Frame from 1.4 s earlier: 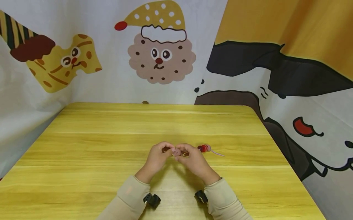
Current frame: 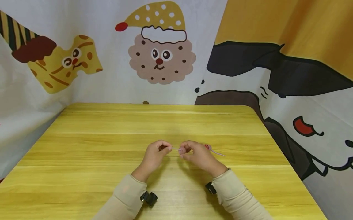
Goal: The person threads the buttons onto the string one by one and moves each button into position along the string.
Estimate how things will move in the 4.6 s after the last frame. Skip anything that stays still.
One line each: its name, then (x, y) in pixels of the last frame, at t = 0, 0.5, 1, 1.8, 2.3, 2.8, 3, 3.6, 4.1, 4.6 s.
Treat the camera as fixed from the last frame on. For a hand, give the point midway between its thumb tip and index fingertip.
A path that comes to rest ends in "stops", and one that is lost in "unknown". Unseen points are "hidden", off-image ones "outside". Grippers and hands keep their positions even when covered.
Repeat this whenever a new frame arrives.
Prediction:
pale pink button: (181, 150) (186, 149) (190, 150) (196, 149) stops
thin pink string: (176, 150) (179, 148) (182, 148) (186, 148) (186, 147) (186, 148) (186, 148) (187, 148) (187, 148) hidden
right hand: (181, 153) (184, 152) (188, 152) (195, 152) (198, 150) (199, 151) (199, 151) (200, 150) (207, 149) unknown

